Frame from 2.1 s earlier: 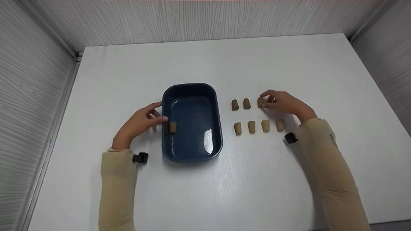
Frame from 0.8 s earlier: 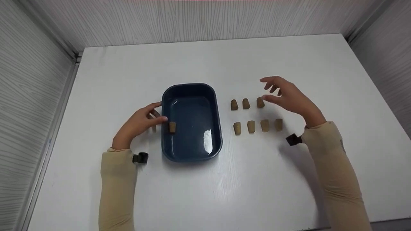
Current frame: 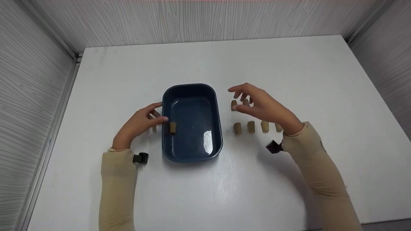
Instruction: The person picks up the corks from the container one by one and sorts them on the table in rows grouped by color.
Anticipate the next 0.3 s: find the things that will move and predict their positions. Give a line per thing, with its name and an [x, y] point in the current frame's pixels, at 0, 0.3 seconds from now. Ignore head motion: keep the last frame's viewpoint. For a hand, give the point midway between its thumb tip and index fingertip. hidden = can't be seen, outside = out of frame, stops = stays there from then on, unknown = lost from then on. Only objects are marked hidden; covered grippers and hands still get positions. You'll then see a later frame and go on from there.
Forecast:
right hand: [229, 97] [216, 103]

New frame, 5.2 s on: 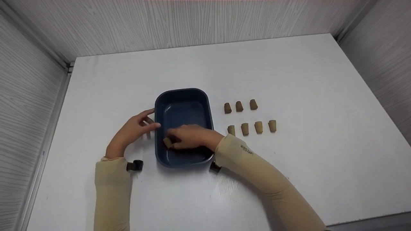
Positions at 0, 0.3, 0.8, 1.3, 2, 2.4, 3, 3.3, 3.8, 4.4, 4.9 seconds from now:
dark brown cork: [168, 142] [167, 141] [179, 128] [207, 110] [248, 98] [262, 96] [269, 98] [267, 100] stops
right hand: [168, 140] [167, 137] [179, 126] [206, 109] [248, 96] [260, 94] [268, 96] [266, 98] [267, 101] [266, 99] [263, 100]

